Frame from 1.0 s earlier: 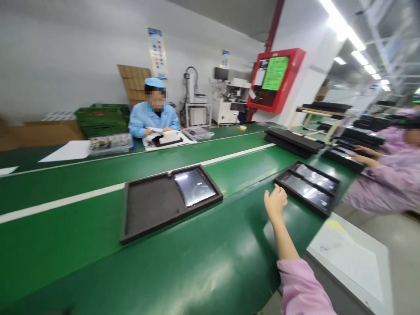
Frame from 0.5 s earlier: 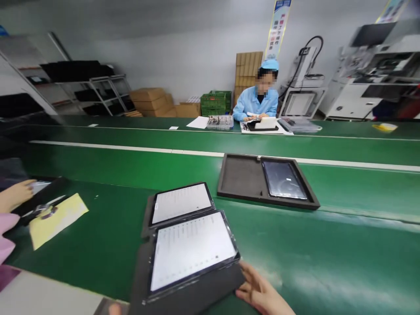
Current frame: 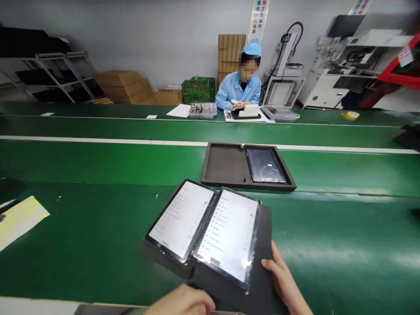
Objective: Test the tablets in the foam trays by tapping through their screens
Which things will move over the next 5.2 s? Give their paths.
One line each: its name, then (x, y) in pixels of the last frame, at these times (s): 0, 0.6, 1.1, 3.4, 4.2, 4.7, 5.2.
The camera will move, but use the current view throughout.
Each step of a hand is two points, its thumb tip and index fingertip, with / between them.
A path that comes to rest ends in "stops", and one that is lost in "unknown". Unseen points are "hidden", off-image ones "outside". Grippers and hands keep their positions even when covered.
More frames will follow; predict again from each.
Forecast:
black foam tray with two tablets: (211, 241) (237, 242) (233, 236) (226, 242) (229, 245) stops
left hand: (205, 292)/(210, 300) (195, 189)/(203, 197) (227, 183)/(220, 190) unknown
right hand: (263, 260)/(261, 236) (280, 202)/(276, 197) (266, 187)/(267, 191) (273, 255)/(256, 235) (272, 259)/(258, 245) (248, 217)/(245, 203) (272, 240)/(260, 232)

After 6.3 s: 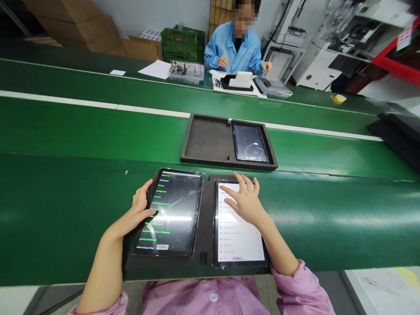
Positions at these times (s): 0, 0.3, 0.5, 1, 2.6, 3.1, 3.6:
left hand: (154, 206)/(151, 180) (154, 207)/(152, 180) (153, 207)/(152, 180) (153, 210)/(152, 181) (152, 204)/(152, 181) (156, 204)/(150, 182) (170, 177)/(171, 165)
right hand: (227, 196)/(222, 185) (247, 199)/(243, 181) (239, 203)/(233, 190) (240, 194)/(238, 178) (241, 235)/(226, 232) (280, 213)/(262, 210) (243, 224)/(230, 223)

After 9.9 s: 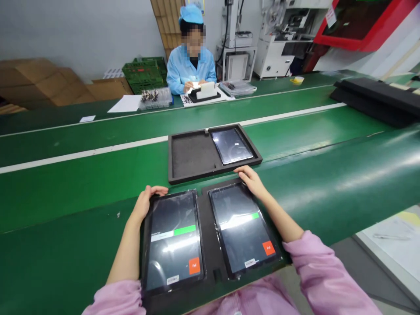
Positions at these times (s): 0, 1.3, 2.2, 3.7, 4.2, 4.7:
black foam tray with two tablets: (209, 237) (209, 237) (208, 238) (209, 215) (209, 215) (206, 240)
left hand: (155, 183)/(169, 193) (216, 282)/(216, 241) (142, 190)/(157, 195) (146, 200)/(166, 205) (143, 200)/(165, 206) (140, 193)/(155, 199)
right hand: (240, 174)/(236, 174) (243, 174)/(246, 184) (243, 178)/(236, 180) unknown

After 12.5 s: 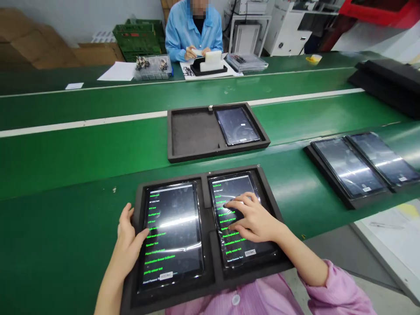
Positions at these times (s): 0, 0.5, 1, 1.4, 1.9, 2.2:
left hand: (145, 224)/(128, 204) (141, 233)/(127, 212) (142, 242)/(151, 229) (142, 247)/(153, 233) (178, 191)/(185, 184) (182, 199)/(181, 202)
right hand: (235, 227)/(231, 231) (256, 206)/(238, 210) (232, 214)/(227, 219) (236, 212)/(228, 214) (241, 168)/(232, 173) (236, 178)/(231, 184)

